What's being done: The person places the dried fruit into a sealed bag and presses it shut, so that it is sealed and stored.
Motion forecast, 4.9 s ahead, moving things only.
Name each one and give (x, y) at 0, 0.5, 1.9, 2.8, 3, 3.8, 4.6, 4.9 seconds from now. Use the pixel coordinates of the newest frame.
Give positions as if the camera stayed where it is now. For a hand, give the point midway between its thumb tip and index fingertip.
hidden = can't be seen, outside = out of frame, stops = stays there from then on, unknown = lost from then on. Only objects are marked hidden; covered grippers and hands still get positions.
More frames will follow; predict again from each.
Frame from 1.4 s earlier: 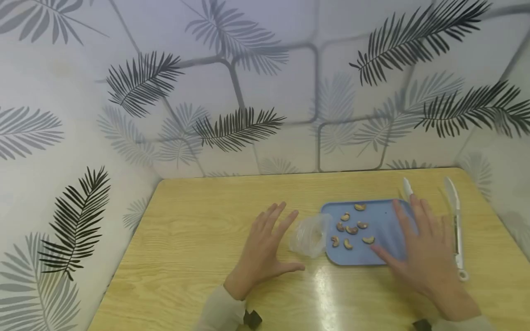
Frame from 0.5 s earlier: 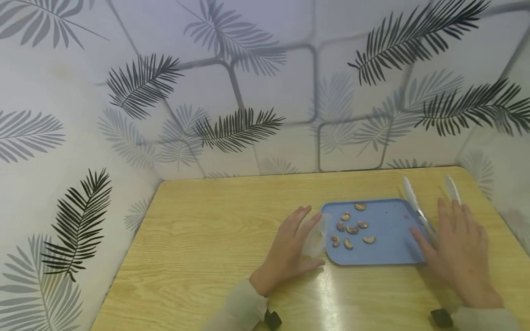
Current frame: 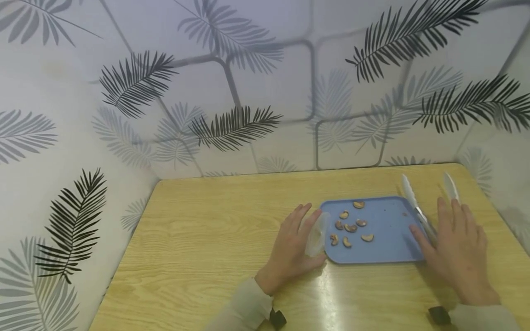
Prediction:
clear plastic zip bag: (316, 234) (317, 235) (296, 228) (304, 235) stops
white-tipped metal tongs: (435, 215) (435, 218) (438, 217) (438, 215) (439, 215) (410, 211) (397, 219) (393, 215)
left hand: (320, 228) (325, 230) (302, 220) (311, 231) stops
right hand: (415, 208) (419, 207) (428, 211) (423, 220) (426, 220) (406, 215) (395, 220) (394, 217)

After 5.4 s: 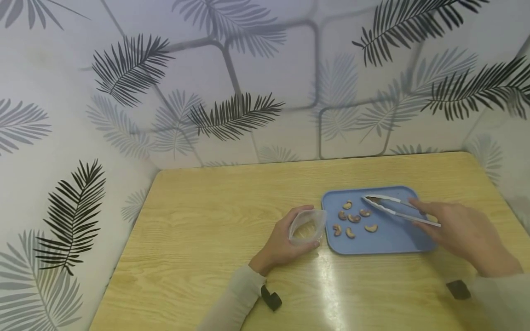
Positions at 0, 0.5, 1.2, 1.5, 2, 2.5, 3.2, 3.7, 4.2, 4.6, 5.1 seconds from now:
white-tipped metal tongs: (402, 210) (406, 211) (421, 218) (420, 216) (408, 213) (382, 222) (355, 226) (356, 226) (364, 226) (375, 219) (380, 215)
cashew nut: (373, 200) (378, 201) (386, 203) (383, 200) (363, 193) (334, 206) (314, 216) (309, 226) (305, 235) stops
right hand: (400, 209) (405, 212) (419, 217) (416, 215) (406, 214) (381, 224) (359, 225) (360, 226) (368, 227) (378, 222) (381, 216)

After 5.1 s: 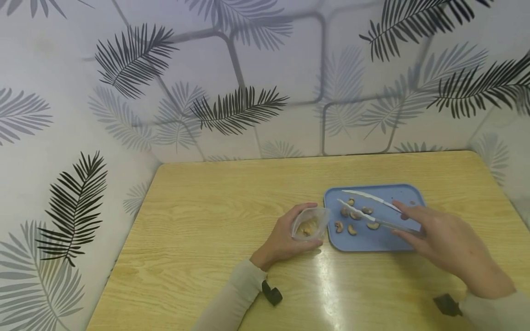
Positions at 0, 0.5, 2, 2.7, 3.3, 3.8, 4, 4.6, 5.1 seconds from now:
white-tipped metal tongs: (383, 212) (385, 212) (383, 209) (385, 207) (372, 214) (364, 223) (359, 227) stops
cashew nut: (351, 202) (351, 202) (352, 200) (346, 192) (333, 198) (324, 208) (319, 214) hidden hidden
right hand: (384, 214) (384, 213) (381, 211) (382, 208) (375, 217) (369, 225) (365, 228) stops

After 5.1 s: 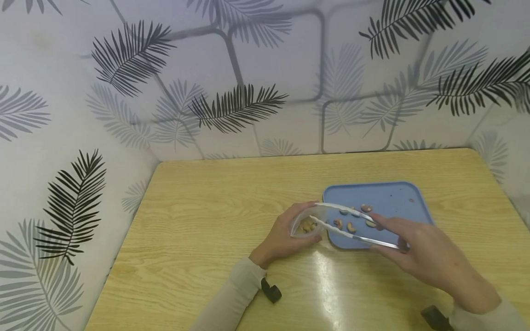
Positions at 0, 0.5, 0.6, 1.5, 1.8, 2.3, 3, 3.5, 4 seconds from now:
white-tipped metal tongs: (359, 226) (375, 219) (379, 219) (401, 222) (408, 223) (409, 220) (406, 218) (392, 219) (378, 223)
cashew nut: (366, 209) (366, 209) (366, 209) (366, 209) (366, 209) (369, 207) (365, 201) (349, 203) (335, 208)
right hand: (363, 226) (380, 223) (383, 223) (402, 223) (407, 222) (405, 220) (407, 218) (397, 222) (385, 226)

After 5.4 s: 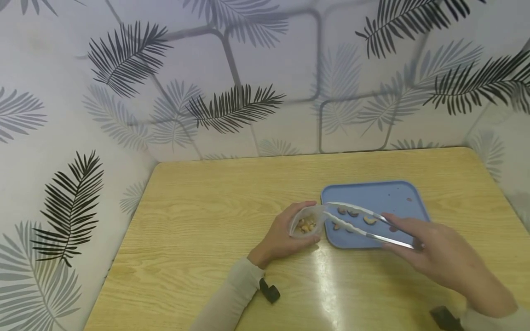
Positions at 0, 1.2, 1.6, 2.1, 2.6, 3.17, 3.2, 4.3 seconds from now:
white-tipped metal tongs: (372, 225) (402, 236) (410, 238) (411, 238) (405, 235) (391, 231) (388, 230) (359, 227)
cashew nut: (370, 221) (370, 221) (370, 221) (370, 219) (362, 215) (345, 212) (343, 212) hidden
right hand: (376, 227) (400, 236) (408, 239) (411, 238) (405, 236) (393, 232) (392, 232) (364, 227)

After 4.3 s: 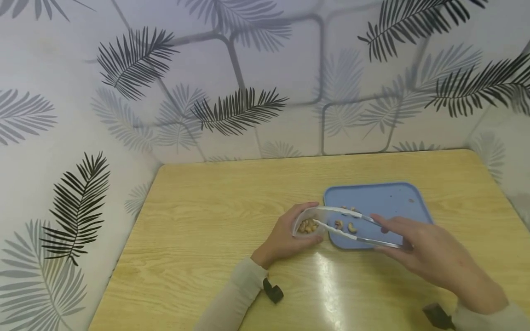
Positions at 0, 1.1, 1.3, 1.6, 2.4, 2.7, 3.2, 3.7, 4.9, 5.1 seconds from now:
white-tipped metal tongs: (361, 228) (380, 230) (383, 232) (389, 231) (397, 232) (398, 231) (392, 227) (379, 227) stops
cashew nut: (354, 211) (354, 211) (354, 211) (354, 211) (354, 213) (354, 210) (346, 206) (333, 207) hidden hidden
right hand: (367, 228) (385, 233) (387, 234) (392, 233) (398, 232) (399, 232) (396, 231) (385, 232) stops

